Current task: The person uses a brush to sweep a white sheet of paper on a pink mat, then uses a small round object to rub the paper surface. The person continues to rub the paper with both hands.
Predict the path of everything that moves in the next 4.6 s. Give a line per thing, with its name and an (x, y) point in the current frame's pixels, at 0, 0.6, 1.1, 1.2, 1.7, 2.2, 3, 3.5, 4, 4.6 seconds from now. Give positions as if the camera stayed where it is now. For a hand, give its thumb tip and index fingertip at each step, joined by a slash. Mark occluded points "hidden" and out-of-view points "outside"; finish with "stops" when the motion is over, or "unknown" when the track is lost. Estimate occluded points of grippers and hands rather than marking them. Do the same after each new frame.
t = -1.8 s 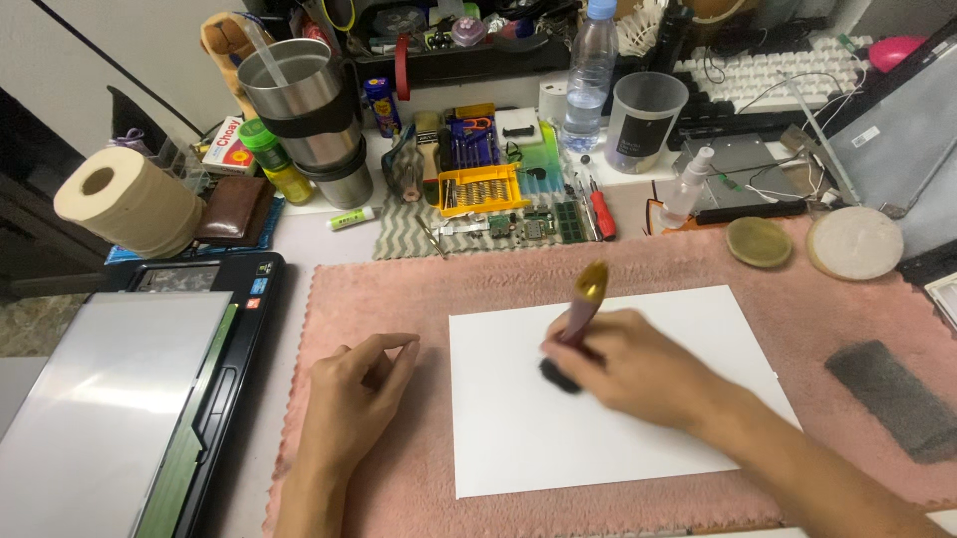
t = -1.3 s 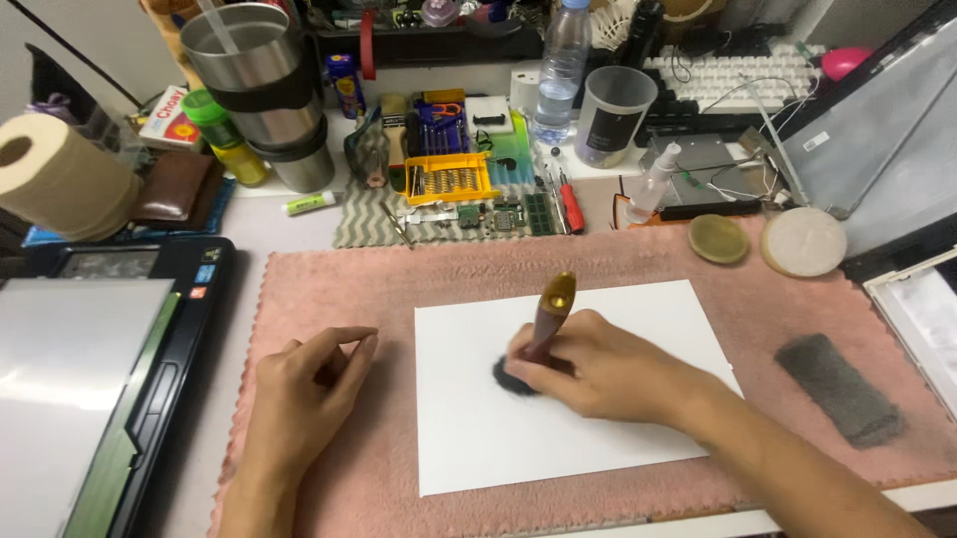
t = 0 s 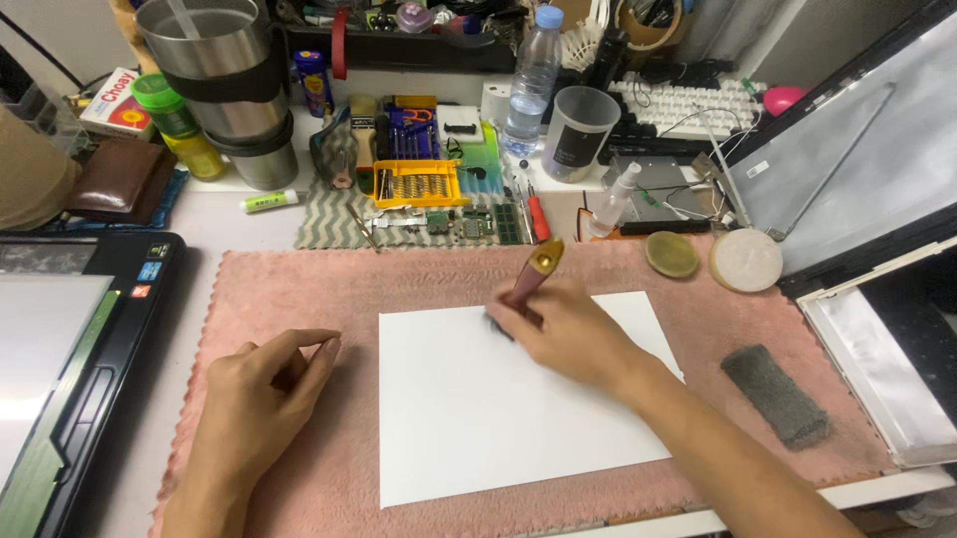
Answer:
red and gold handled brush with black bristles: (520, 290) (556, 296) (573, 365) (604, 351) (588, 377) (642, 434) (619, 372) (604, 322) (589, 320) (618, 292)
left hand: (331, 353)/(335, 345) (399, 430)/(378, 337) (398, 432)/(382, 348) stops
right hand: (492, 306)/(510, 333) (525, 325)/(513, 323) (538, 397)/(538, 420) (570, 380)/(569, 401) (543, 402)/(544, 417) (605, 462)/(605, 475) (590, 393)/(584, 415) (581, 339)/(592, 373) (559, 338)/(559, 365) (586, 317)/(588, 335)

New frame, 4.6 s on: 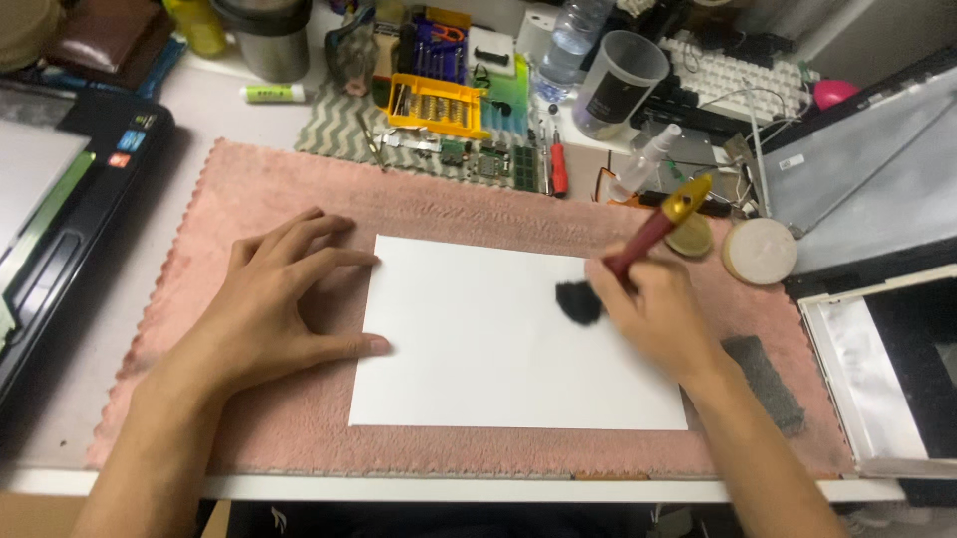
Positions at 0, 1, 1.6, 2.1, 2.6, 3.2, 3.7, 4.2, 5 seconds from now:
red and gold handled brush with black bristles: (630, 254) (652, 258) (646, 287) (664, 320) (671, 328) (627, 386) (693, 411) (705, 363) (670, 253)
right hand: (590, 274)/(588, 294) (606, 289)/(603, 308) (590, 301)/(578, 302) (617, 336)/(616, 361) (634, 335)/(630, 356) (589, 394)/(604, 412) (648, 403)/(650, 448) (663, 358)/(666, 395) (643, 259)/(665, 302)

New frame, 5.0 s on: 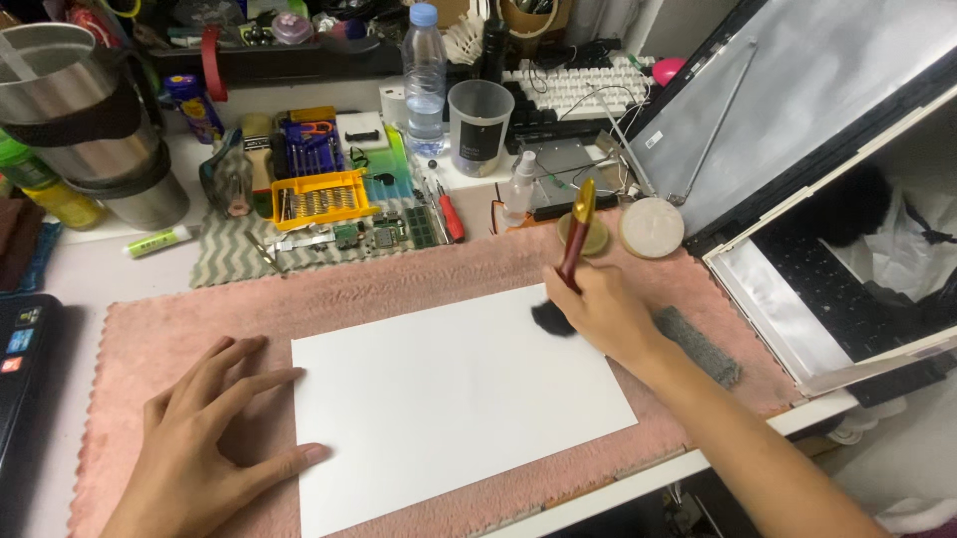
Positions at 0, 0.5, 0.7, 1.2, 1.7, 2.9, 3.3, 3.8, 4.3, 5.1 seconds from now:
red and gold handled brush with black bristles: (568, 263) (547, 257) (591, 259) (593, 288) (688, 339) (583, 376) (634, 332) (400, 406) (610, 313) (602, 314)
left hand: (319, 461)/(301, 380) (316, 465)/(299, 376) (318, 467)/(302, 384) (309, 462)/(297, 379) (307, 467)/(292, 368) (316, 441)/(304, 412) (281, 421)/(293, 403) (288, 410)/(300, 385) (282, 411)/(291, 390) (300, 414)/(305, 393)
right hand: (547, 276)/(580, 308) (522, 273)/(539, 306) (561, 276)/(576, 318) (553, 314)/(555, 335) (639, 366)/(634, 369) (532, 403)/(544, 388) (574, 354)/(593, 344) (359, 431)/(382, 426) (568, 348)/(579, 325) (570, 349)/(589, 342)

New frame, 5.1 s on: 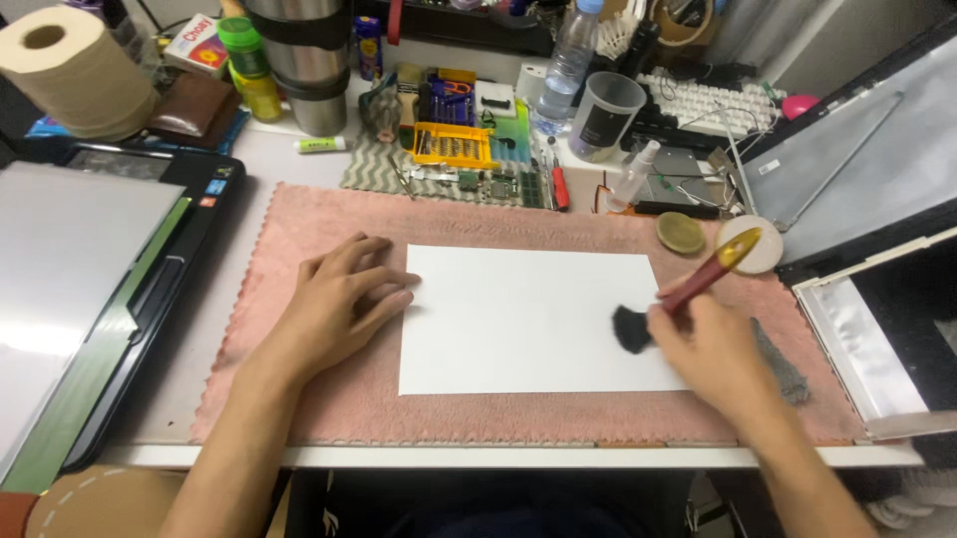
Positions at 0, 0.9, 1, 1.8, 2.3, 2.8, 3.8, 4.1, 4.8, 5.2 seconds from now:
red and gold handled brush with black bristles: (686, 290) (690, 256) (672, 235) (673, 233) (482, 231) (794, 212) (703, 358) (685, 323) (911, 415) (874, 431)
left hand: (407, 299)/(411, 287) (391, 272)/(407, 284) (394, 280)/(406, 281) (416, 340)/(399, 253) (414, 340)/(392, 244) (404, 330)/(417, 276) (602, 345)/(588, 274) (601, 340)/(588, 271) (647, 342)/(658, 283) (741, 430)/(728, 334)
right hand: (648, 312)/(665, 315) (660, 283)/(669, 286) (618, 260)/(636, 270) (640, 256)/(657, 265) (459, 244)/(468, 261) (726, 222)/(726, 212) (691, 373)/(652, 346) (666, 329)/(636, 297) (857, 398)/(825, 384) (819, 413)/(814, 410)

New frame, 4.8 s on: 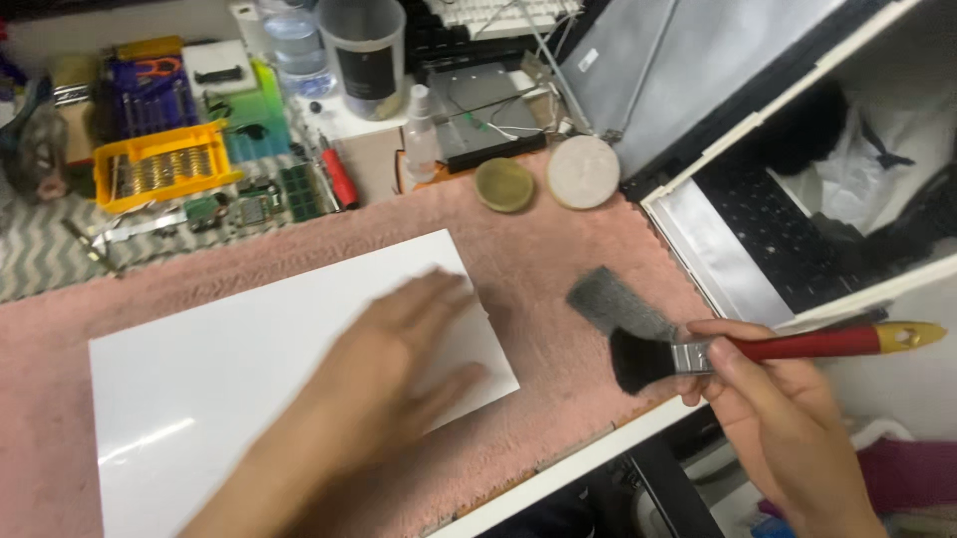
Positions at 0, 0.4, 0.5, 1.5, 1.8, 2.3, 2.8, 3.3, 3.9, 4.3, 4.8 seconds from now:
red and gold handled brush with black bristles: (770, 348) (729, 390) (736, 393) (756, 465) (717, 454) (691, 234) (579, 241) hidden hidden hidden (591, 245)
small round olive-green pad: (504, 185) (504, 185) (504, 185) (504, 185) (504, 185) (504, 185) (504, 185) (397, 209) (66, 396) (135, 381) (431, 262)
left hand: (479, 373)/(471, 293) (608, 432)/(573, 314) (608, 431)/(575, 315) (608, 437)/(576, 318) (604, 439)/(573, 315) (403, 430)/(398, 424) (115, 498)/(94, 450) (116, 522)/(101, 478) (102, 500)/(85, 439) (95, 494)/(89, 440) (151, 494)/(111, 451)
right hand: (717, 342)/(685, 333) (680, 384)/(675, 382) (683, 383)/(681, 384) (678, 445)/(640, 414) (700, 468)/(666, 448) (658, 246)/(633, 246) (550, 246)/(568, 225) (406, 191)/(413, 202) (84, 436)/(84, 413) (157, 414)/(94, 410) (434, 291)/(404, 271)

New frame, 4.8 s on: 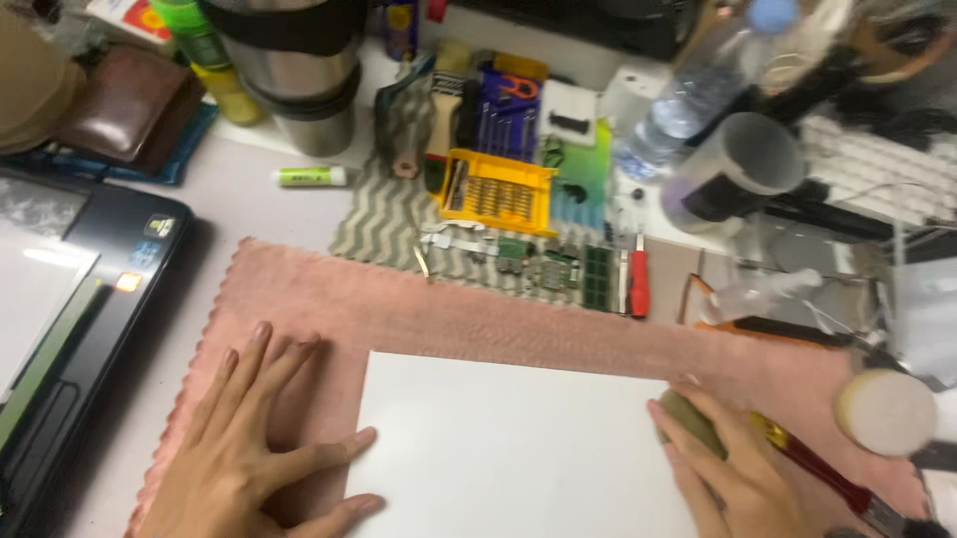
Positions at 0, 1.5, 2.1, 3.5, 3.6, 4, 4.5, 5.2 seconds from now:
small round olive-green pad: (692, 423) (654, 432) (401, 431) (713, 503) (642, 497) (453, 514) (574, 537) outside
left hand: (375, 501)/(368, 445) (380, 512)/(375, 369) (381, 515)/(384, 368) (368, 535)/(395, 400) outside/(390, 398) outside/(393, 393) outside/(392, 422) outside/(389, 421)
right hand: (678, 450)/(656, 410) (686, 465)/(623, 429) (395, 463)/(356, 428) (735, 537)/(678, 498) outside/(605, 499) (457, 537)/(406, 520) outside outside

